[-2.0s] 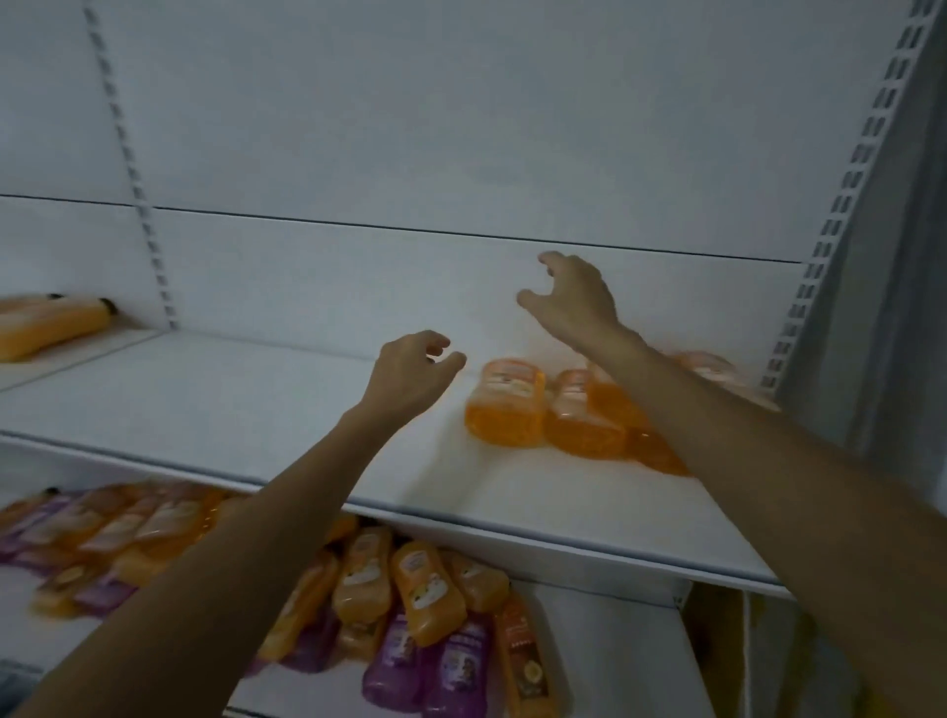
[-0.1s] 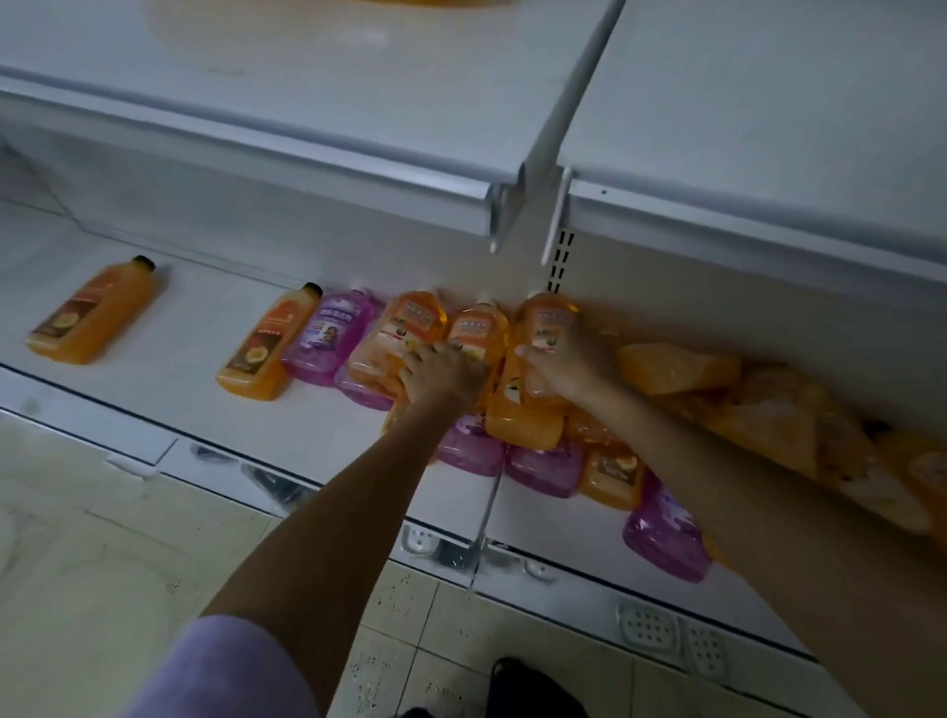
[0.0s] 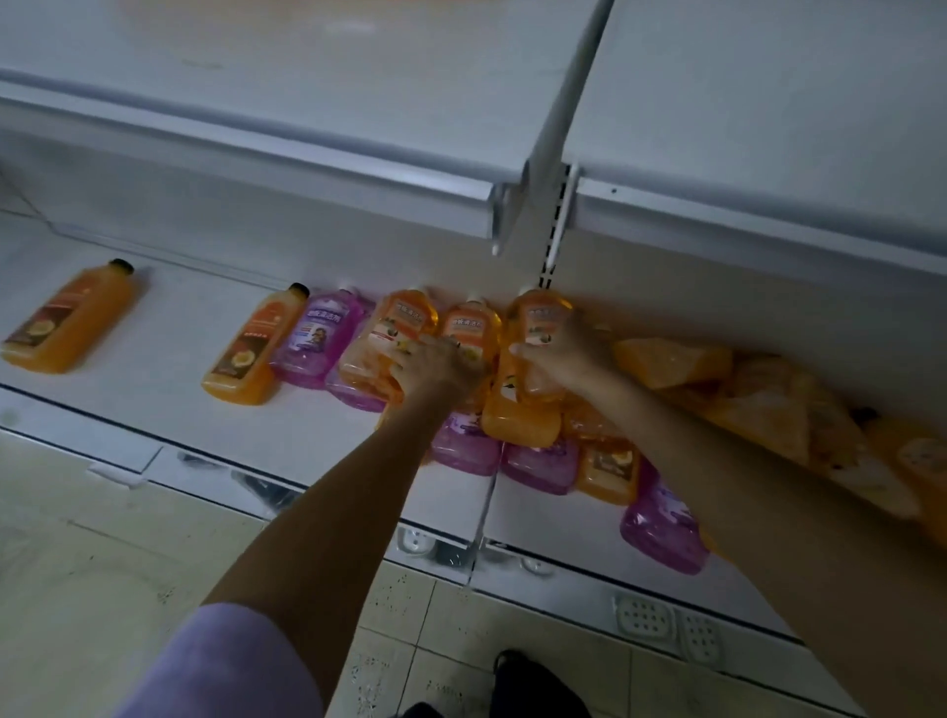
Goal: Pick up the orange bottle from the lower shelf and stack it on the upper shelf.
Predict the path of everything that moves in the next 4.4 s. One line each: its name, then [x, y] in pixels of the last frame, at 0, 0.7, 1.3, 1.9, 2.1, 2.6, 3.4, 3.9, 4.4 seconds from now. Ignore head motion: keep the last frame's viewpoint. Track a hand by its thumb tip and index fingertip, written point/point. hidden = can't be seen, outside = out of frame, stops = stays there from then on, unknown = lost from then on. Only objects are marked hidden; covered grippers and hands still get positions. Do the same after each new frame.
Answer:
orange bottle with white cap: [469, 343] [436, 385] [568, 626] hidden hidden hidden hidden hidden hidden
orange bottle with white cap: [542, 339] [525, 335] outside hidden hidden hidden hidden hidden hidden
left hand: [489, 359]/[426, 329] [466, 393]/[432, 360] outside/[522, 477] unknown
right hand: [512, 346]/[557, 312] [483, 349]/[558, 274] outside unknown

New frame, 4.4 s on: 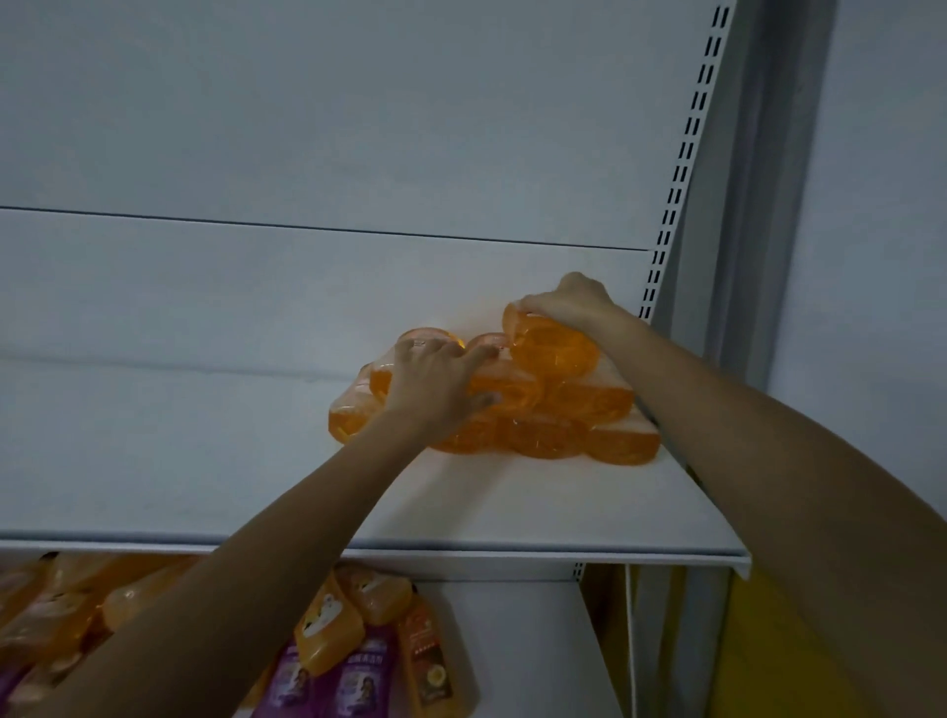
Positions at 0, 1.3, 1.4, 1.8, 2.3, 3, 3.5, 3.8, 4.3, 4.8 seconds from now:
orange bottle with black cap: [144, 668] [144, 668] [144, 668] [144, 668] [158, 656] outside outside outside hidden outside
orange bottle with black cap: [245, 608] [245, 608] [245, 608] [245, 608] [240, 605] [228, 643] [118, 660] outside outside outside
left hand: [501, 386]/[492, 338] outside outside outside [129, 685]/[105, 668] outside/[101, 712] outside outside unknown
right hand: [514, 305]/[548, 301] outside outside [141, 671]/[155, 637] [206, 621]/[270, 589] [147, 668]/[237, 637] [54, 693]/[173, 596] outside outside outside

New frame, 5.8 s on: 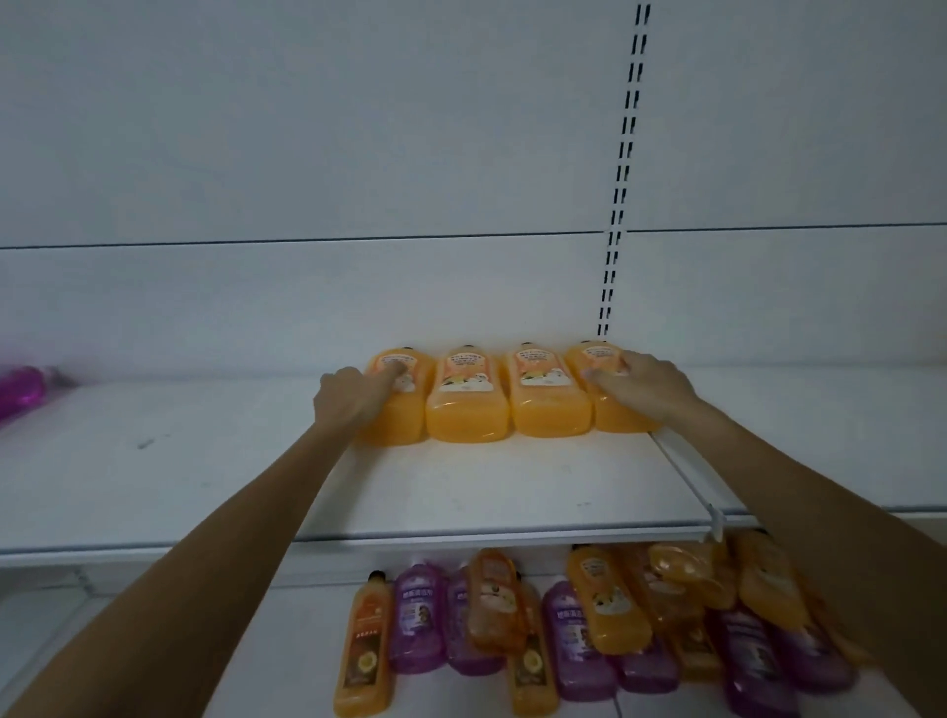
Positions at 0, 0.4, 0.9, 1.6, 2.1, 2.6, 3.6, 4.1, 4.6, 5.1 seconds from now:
orange bottle with black cap: [397, 395] [376, 408] stops
orange bottle with black cap: [771, 580] [771, 580] [771, 580] [771, 580] [791, 571] [773, 582] outside [358, 577] [414, 338] [420, 360]
orange bottle with black cap: [873, 577] [873, 577] [873, 577] [873, 577] [872, 579] [854, 587] outside [507, 428] [533, 331] [499, 357]
left hand: [396, 360]/[360, 377] [478, 372]/[455, 343] [907, 559]/[881, 509] [908, 664]/[885, 626] [822, 597]/[775, 565] [823, 607]/[757, 584] outside [447, 593]/[269, 545] [446, 355]/[363, 319] [434, 332]/[392, 334]
right hand: [583, 365]/[608, 359] [606, 357]/[637, 318] outside outside [945, 598]/[943, 576] [891, 610]/[863, 556] outside/[623, 683] [508, 450]/[505, 339] [514, 311]/[539, 274] [484, 329]/[509, 328]

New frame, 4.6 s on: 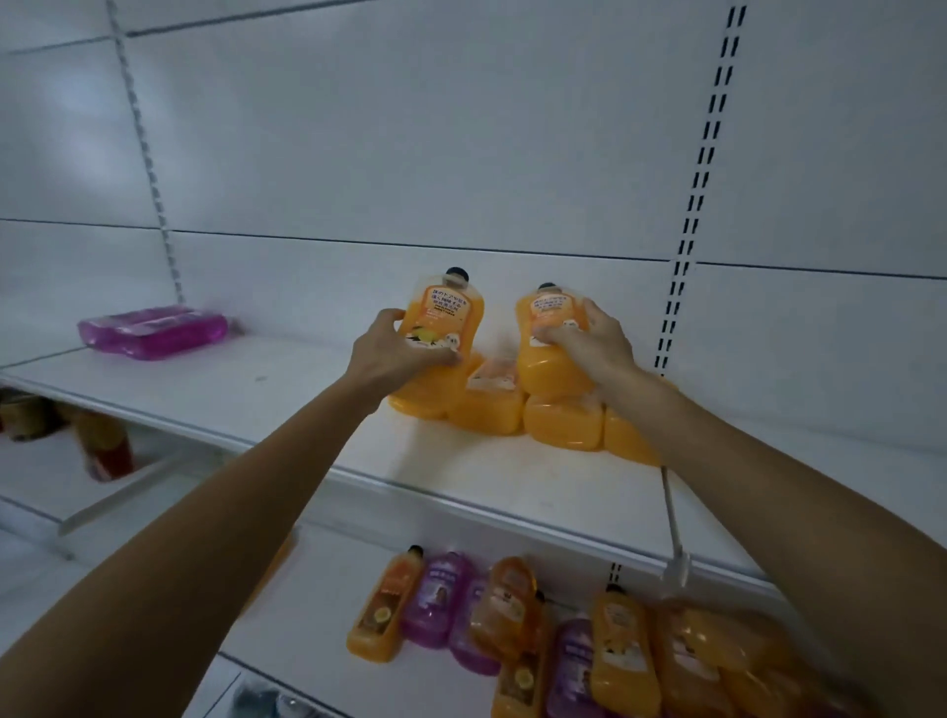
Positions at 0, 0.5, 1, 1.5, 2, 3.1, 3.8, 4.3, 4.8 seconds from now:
orange bottle with black cap: [441, 329] [459, 354] [444, 352] stops
orange bottle with black cap: [555, 342] [520, 361] [527, 373] stops
orange bottle with black cap: [623, 651] [623, 651] [623, 651] [623, 651] [623, 651] [624, 650] outside [210, 606] [452, 354]
orange bottle with black cap: [732, 640] [732, 640] [732, 640] [732, 640] [732, 640] [719, 640] outside [405, 606] [622, 375]
left hand: [462, 346]/[410, 308] [476, 331]/[449, 330] [505, 358]/[504, 317] [660, 616]/[649, 567] outside [653, 651]/[602, 643] outside [204, 674]/[179, 597] [463, 380]/[414, 341]
right hand: [537, 320]/[581, 292] [517, 335]/[551, 341] [606, 365]/[651, 330] [927, 614]/outside outside [717, 613]/[724, 633] outside [355, 642]/[422, 561] [603, 337]/[670, 301]

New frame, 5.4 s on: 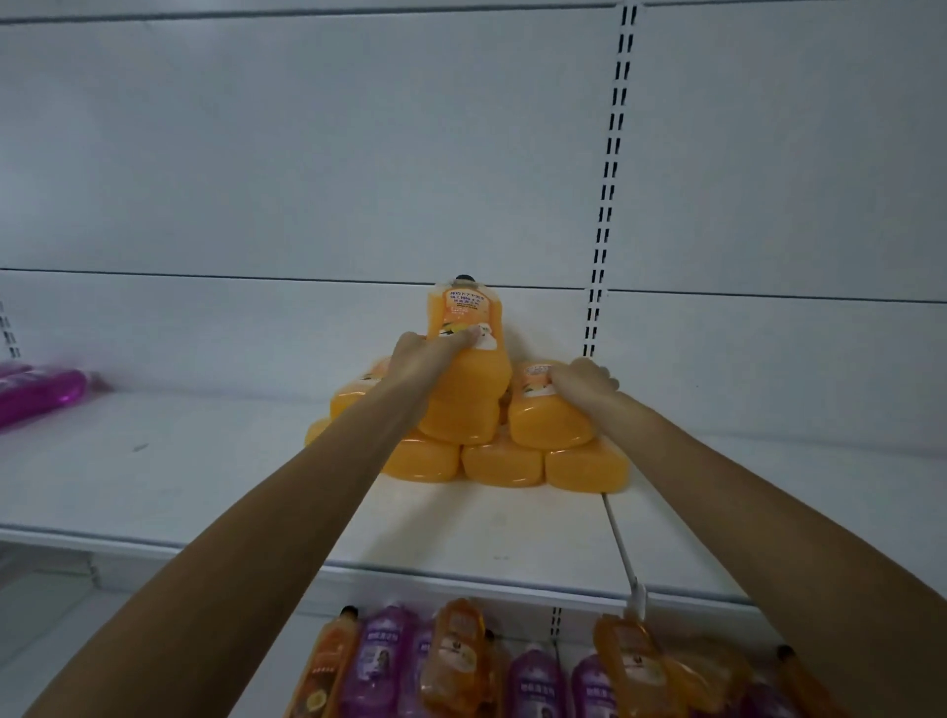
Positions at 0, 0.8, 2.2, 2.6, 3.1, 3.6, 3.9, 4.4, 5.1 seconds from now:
orange bottle with black cap: [468, 338] [524, 376] stops
orange bottle with black cap: [547, 404] [558, 421] stops
orange bottle with black cap: [707, 669] [707, 669] [707, 669] [707, 669] [707, 669] [725, 670] [742, 663] [717, 716] outside
orange bottle with black cap: [907, 694] [907, 694] [907, 694] [907, 694] [907, 694] [920, 696] [928, 701] outside outside
left hand: [476, 322]/[434, 334] [490, 335]/[490, 321] outside outside [732, 675]/[720, 659] [742, 676]/[704, 648] [782, 710]/[705, 658] outside outside
right hand: [554, 371]/[566, 378] [614, 382]/[620, 357] outside outside outside [907, 690]/[928, 675] [916, 717]/[914, 666] [859, 709]/[854, 676] outside/[405, 693]

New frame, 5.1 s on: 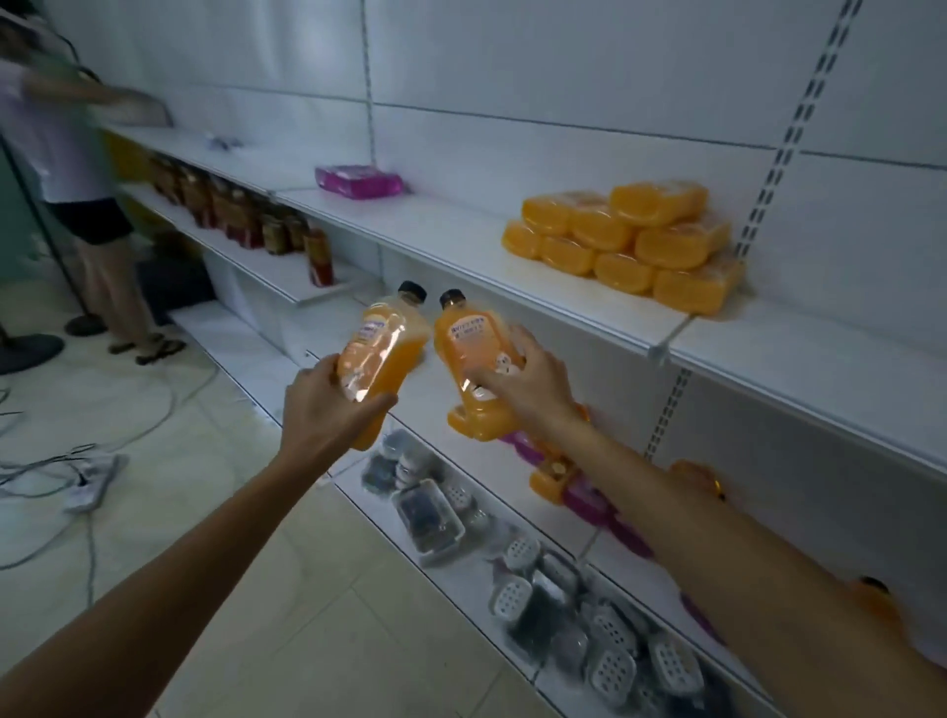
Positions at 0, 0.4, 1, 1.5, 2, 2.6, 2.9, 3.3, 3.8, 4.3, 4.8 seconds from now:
orange bottle with black cap: [380, 360] [419, 224] [511, 166] [519, 175] [577, 120] [659, 189] stops
orange bottle with black cap: [478, 360] [520, 199] [580, 124] [565, 173] stops
left hand: [402, 393]/[355, 361] [446, 249]/[387, 214] [509, 178]/[478, 143] [504, 180]/[484, 153] [562, 130]/[541, 97] [680, 159]/[644, 132] [686, 124]/[646, 123] [643, 155]/[636, 141] [559, 266]/[564, 236] [486, 392]/[493, 377] [449, 432]/[458, 414]
right hand: [464, 364]/[507, 322] [503, 195]/[554, 152] [582, 111]/[624, 113] [597, 155]/[620, 167] [661, 123]/[684, 119] [787, 193]/[813, 176] [740, 196]/[753, 192] [727, 219]/[757, 203] [662, 281]/[702, 242] [602, 386]/[634, 351] [555, 450]/[582, 429]

